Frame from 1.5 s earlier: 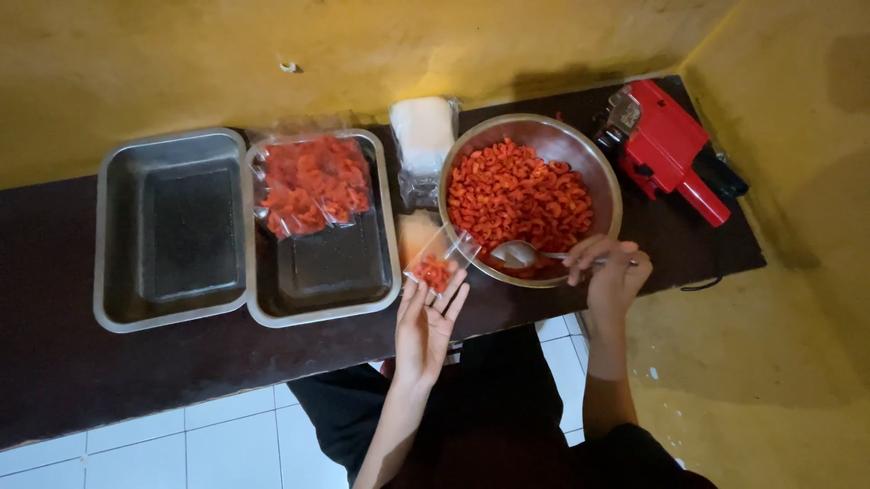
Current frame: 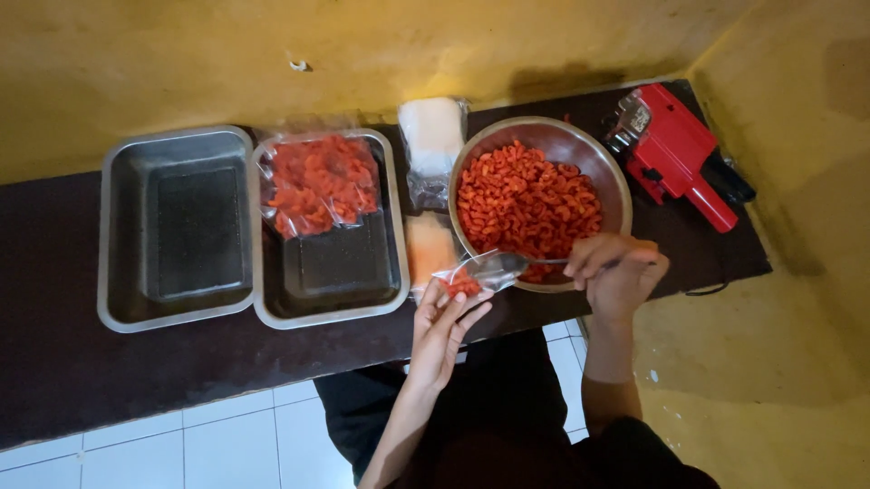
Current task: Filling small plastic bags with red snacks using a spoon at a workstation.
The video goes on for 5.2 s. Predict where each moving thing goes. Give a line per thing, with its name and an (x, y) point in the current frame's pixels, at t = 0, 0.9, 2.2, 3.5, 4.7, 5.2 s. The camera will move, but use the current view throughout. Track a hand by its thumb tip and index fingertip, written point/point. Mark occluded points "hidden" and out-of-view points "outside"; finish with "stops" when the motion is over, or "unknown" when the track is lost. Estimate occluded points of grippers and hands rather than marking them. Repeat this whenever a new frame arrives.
metal spoon: (538, 262) (557, 253) (536, 266) (564, 251) (556, 258) (564, 242)
small clear plastic bag with red snacks: (474, 277) (436, 269) (480, 280) (441, 280) (451, 271) (465, 279)
left hand: (463, 296)/(458, 268) (440, 285)/(432, 263) (471, 296)/(471, 274) (441, 291)/(442, 275) (410, 286)/(429, 262) (428, 292)/(447, 271)
right hand: (661, 255)/(588, 280) (644, 246)/(589, 271) (634, 259)/(573, 286) (651, 243)/(596, 266) (665, 231)/(604, 265) (699, 234)/(624, 256)

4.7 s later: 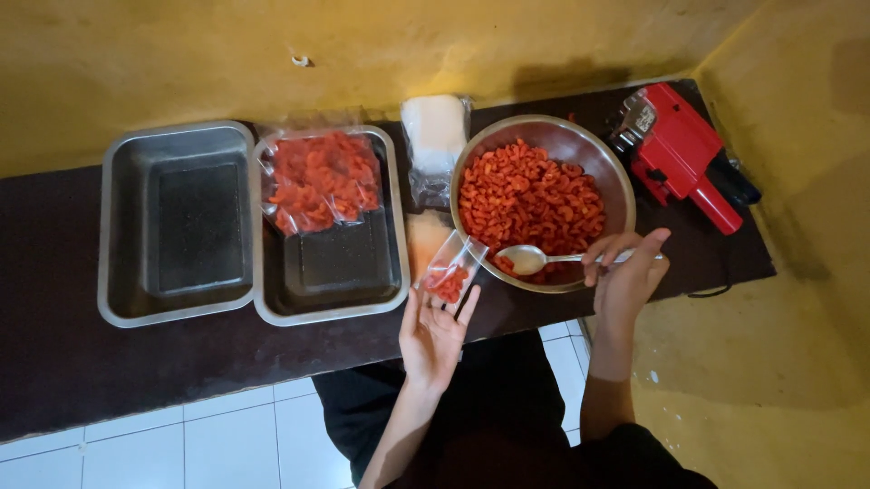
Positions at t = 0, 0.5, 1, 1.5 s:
metal spoon: (557, 258) (566, 243) (545, 254) (535, 233)
left hand: (410, 285)/(429, 261) (428, 291)/(447, 270) (454, 297)/(454, 272) (447, 286)/(447, 269)
right hand: (668, 232)/(606, 266) (702, 236)/(626, 257) (675, 281)/(597, 291) (596, 287)/(554, 269)

